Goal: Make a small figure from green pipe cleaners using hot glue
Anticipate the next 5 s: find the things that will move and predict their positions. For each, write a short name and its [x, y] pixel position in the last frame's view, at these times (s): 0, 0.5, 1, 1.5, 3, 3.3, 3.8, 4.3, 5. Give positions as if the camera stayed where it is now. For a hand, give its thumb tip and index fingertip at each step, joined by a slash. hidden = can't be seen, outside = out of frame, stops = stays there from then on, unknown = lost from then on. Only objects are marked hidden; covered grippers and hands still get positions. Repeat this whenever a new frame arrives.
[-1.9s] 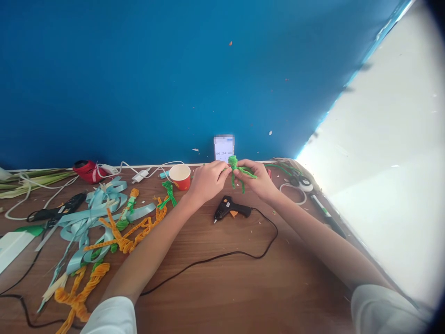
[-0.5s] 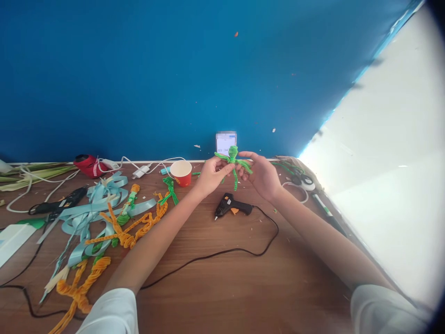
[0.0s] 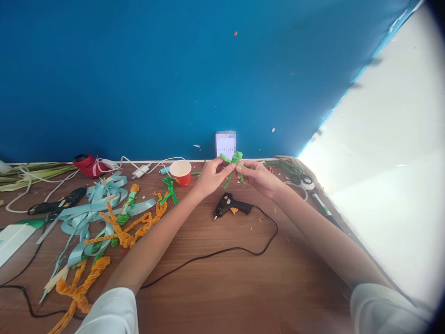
green pipe cleaner figure: [234, 162] [228, 170] [233, 163] [230, 166] [233, 167] [233, 165] [223, 168] [224, 163] [227, 162]
left hand: [235, 166]/[234, 167] [232, 163]/[229, 170] [233, 162]/[232, 166] [236, 167]/[230, 175] [237, 169]/[233, 170] [235, 168]/[231, 171] [232, 167]/[226, 177] [233, 165]/[231, 168] [233, 164]/[231, 168]
right hand: [237, 168]/[238, 172] [238, 173]/[238, 179] [238, 168]/[234, 175] [235, 175]/[235, 181] [235, 170]/[233, 172] [234, 170]/[235, 174] [236, 179]/[232, 180] [237, 164]/[243, 168] [234, 169]/[232, 171]

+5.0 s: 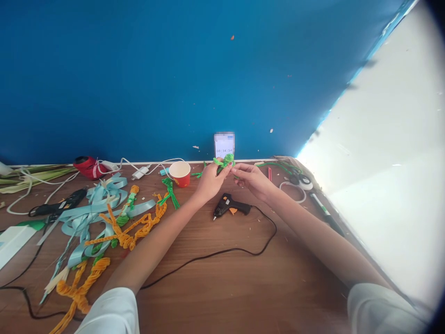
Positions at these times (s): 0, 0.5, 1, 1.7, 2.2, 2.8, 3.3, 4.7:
right hand: [233, 170]/[230, 172] [233, 171]/[234, 170] [234, 170]/[234, 169] [235, 168]/[236, 171] [233, 172]/[236, 174] [240, 175]/[235, 177] [242, 157]/[242, 170] [237, 166]/[239, 176]

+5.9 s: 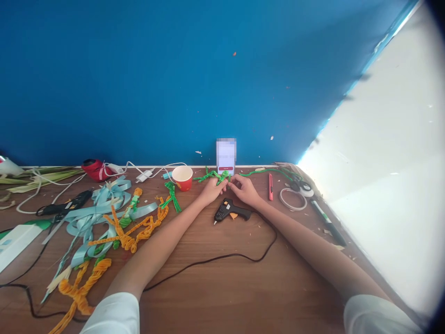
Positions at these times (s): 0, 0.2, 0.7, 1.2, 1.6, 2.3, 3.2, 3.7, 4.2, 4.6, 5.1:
green pipe cleaner figure: [222, 177] [222, 178] [217, 175] [228, 182] [230, 184] [228, 182] [229, 184] [224, 183] [226, 184] [223, 181] [228, 183]

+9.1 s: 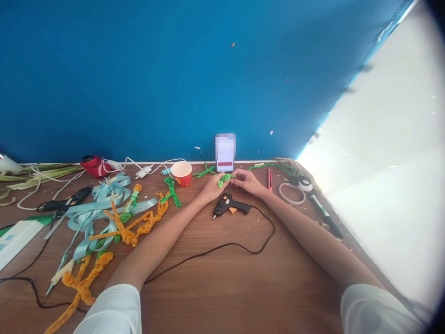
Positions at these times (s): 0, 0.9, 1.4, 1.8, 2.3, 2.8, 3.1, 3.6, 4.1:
right hand: [230, 181]/[231, 180] [235, 172]/[231, 183] [232, 174]/[232, 183] [230, 177]/[231, 183] [229, 180]/[229, 179] [231, 182]/[232, 182] [232, 182]/[234, 181] [230, 181]/[232, 182] [233, 179]/[230, 180]

